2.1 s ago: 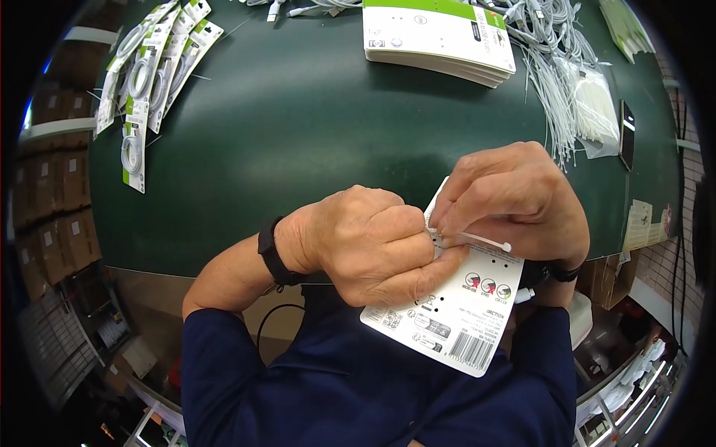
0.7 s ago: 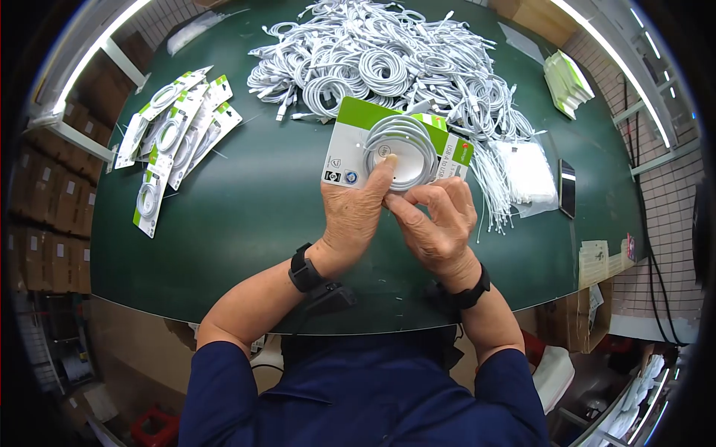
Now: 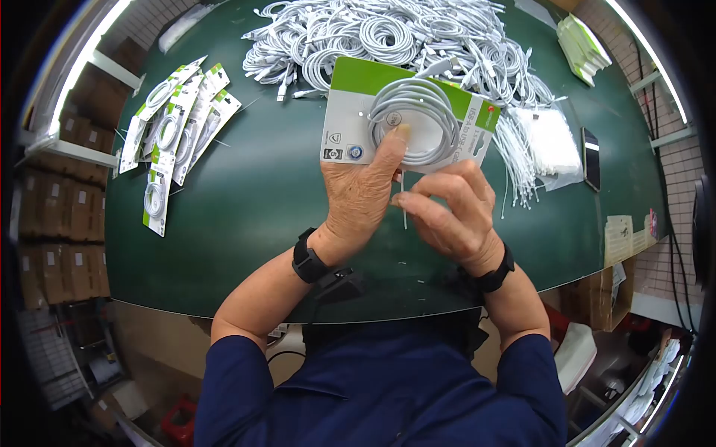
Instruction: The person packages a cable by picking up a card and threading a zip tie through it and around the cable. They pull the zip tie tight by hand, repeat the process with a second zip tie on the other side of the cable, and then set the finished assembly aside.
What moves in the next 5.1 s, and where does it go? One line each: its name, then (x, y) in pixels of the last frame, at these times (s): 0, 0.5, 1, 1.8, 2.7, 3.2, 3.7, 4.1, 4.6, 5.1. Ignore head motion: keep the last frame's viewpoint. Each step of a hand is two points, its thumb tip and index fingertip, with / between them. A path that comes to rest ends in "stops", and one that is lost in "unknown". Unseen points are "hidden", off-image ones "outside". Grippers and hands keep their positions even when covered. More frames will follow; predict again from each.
green and white packaging card: (407, 120) (415, 126) (415, 125) (417, 127) (423, 137) (427, 134) (420, 127) (422, 128) (423, 129) (425, 144)
coiled white USB cable: (413, 122) (417, 125) (417, 124) (418, 126) (429, 132) (435, 134) (431, 132) (433, 133) (436, 132) (431, 142)
white zip tie: (404, 201) (410, 208) (408, 216) (402, 218) (439, 152) (431, 175) (430, 189) (431, 190) (427, 187) (422, 192)
left hand: (404, 129)/(393, 118) (407, 129)/(393, 111) (408, 134)/(394, 116) (411, 132)/(397, 119) (421, 152)/(408, 134) (426, 150)/(416, 132) (425, 146)/(416, 138) (427, 147)/(415, 138) (427, 150)/(418, 138) (419, 156)/(416, 147)
right hand: (414, 202)/(406, 195) (413, 206)/(413, 194) (408, 218)/(410, 208) (408, 212)/(408, 202) (442, 165)/(438, 148) (438, 192)/(427, 180) (436, 194)/(435, 187) (438, 185)/(441, 179) (439, 178)/(438, 173) (438, 185)/(434, 175)

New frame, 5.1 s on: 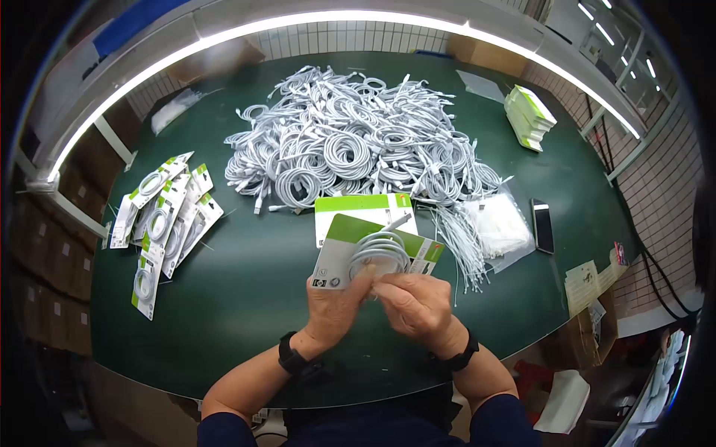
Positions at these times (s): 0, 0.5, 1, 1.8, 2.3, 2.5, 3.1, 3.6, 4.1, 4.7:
green and white packaging card: (375, 259) (377, 260) (390, 272) (400, 283) (376, 327) (370, 337) (353, 320) (353, 270) (357, 290) (363, 293)
coiled white USB cable: (379, 257) (379, 259) (386, 272) (400, 288) (379, 345) (396, 364) (366, 342) (351, 273) (351, 295) (363, 296)
left hand: (370, 270)/(368, 262) (370, 271)/(368, 258) (378, 280)/(374, 260) (394, 294)/(388, 269) (373, 325)/(374, 316) (374, 338)/(365, 325) (361, 308)/(351, 304) (344, 287)/(334, 261) (339, 294)/(344, 269) (351, 283)/(350, 280)
right hand: (387, 292)/(381, 287) (383, 294)/(381, 292) (436, 237)/(427, 233) (398, 286)/(395, 267) (380, 276)/(381, 281) (373, 278)/(376, 282) (381, 295)/(382, 294) (395, 267)/(388, 252) (388, 278)/(381, 266) (372, 294)/(373, 267)

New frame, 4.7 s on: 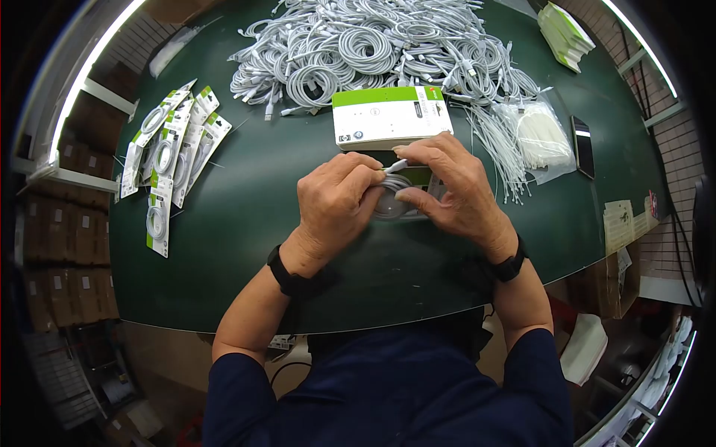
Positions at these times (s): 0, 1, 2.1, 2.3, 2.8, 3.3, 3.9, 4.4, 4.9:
green and white packaging card: (392, 192) (388, 183) (402, 182) stops
coiled white USB cable: (392, 196) (389, 188) (404, 185) (404, 181) (407, 180) (405, 183) (410, 182) stops
left hand: (377, 182)/(376, 176) (374, 179)/(375, 172) (383, 176)/(388, 169) (379, 176)/(386, 169) (382, 174)/(389, 168) (380, 176)/(390, 168) (387, 182)/(393, 174) stops
right hand: (402, 193)/(403, 160) (407, 178)/(413, 176) (417, 170)/(425, 159) (418, 171)/(425, 158) (423, 171)/(428, 161) (423, 174)/(430, 164) (416, 184)/(418, 166) (415, 185)/(419, 169) (417, 184)/(422, 171)

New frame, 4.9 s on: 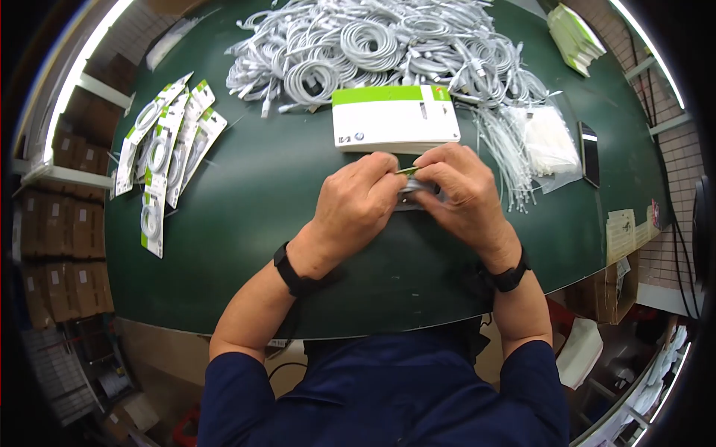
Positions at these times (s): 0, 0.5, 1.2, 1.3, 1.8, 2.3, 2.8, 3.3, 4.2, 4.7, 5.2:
green and white packaging card: (409, 189) (417, 187) (430, 203) (431, 205) (432, 207) (432, 206) (432, 206) (433, 207) (422, 231) stops
coiled white USB cable: (414, 189) (415, 197) (426, 214) (426, 214) (428, 215) (427, 214) (426, 215) (427, 215) (419, 237) stops
white zip tie: hidden (405, 167) (420, 181) (420, 182) (424, 184) (421, 184) (420, 182) (423, 185) (414, 207) (411, 203) (413, 210)
white zip tie: hidden hidden hidden hidden hidden hidden hidden (498, 165) (463, 166) (447, 154) (420, 180)
left hand: (389, 187)/(398, 180) (387, 192)/(398, 185) (396, 207)/(410, 201) (396, 207)/(411, 201) (399, 210)/(413, 204) (399, 208)/(411, 202) (399, 208)/(411, 202) (397, 209)/(411, 203) (389, 233)/(402, 229) stops
right hand: (420, 192)/(426, 179) (492, 136)/(499, 128) (497, 145)/(500, 144) (499, 144)/(500, 144) (498, 132)/(502, 130) (498, 165)/(505, 161) (498, 155)/(503, 155) (498, 145)/(497, 145) (466, 134)/(458, 127) (442, 159)/(431, 159) (415, 177)/(419, 185)

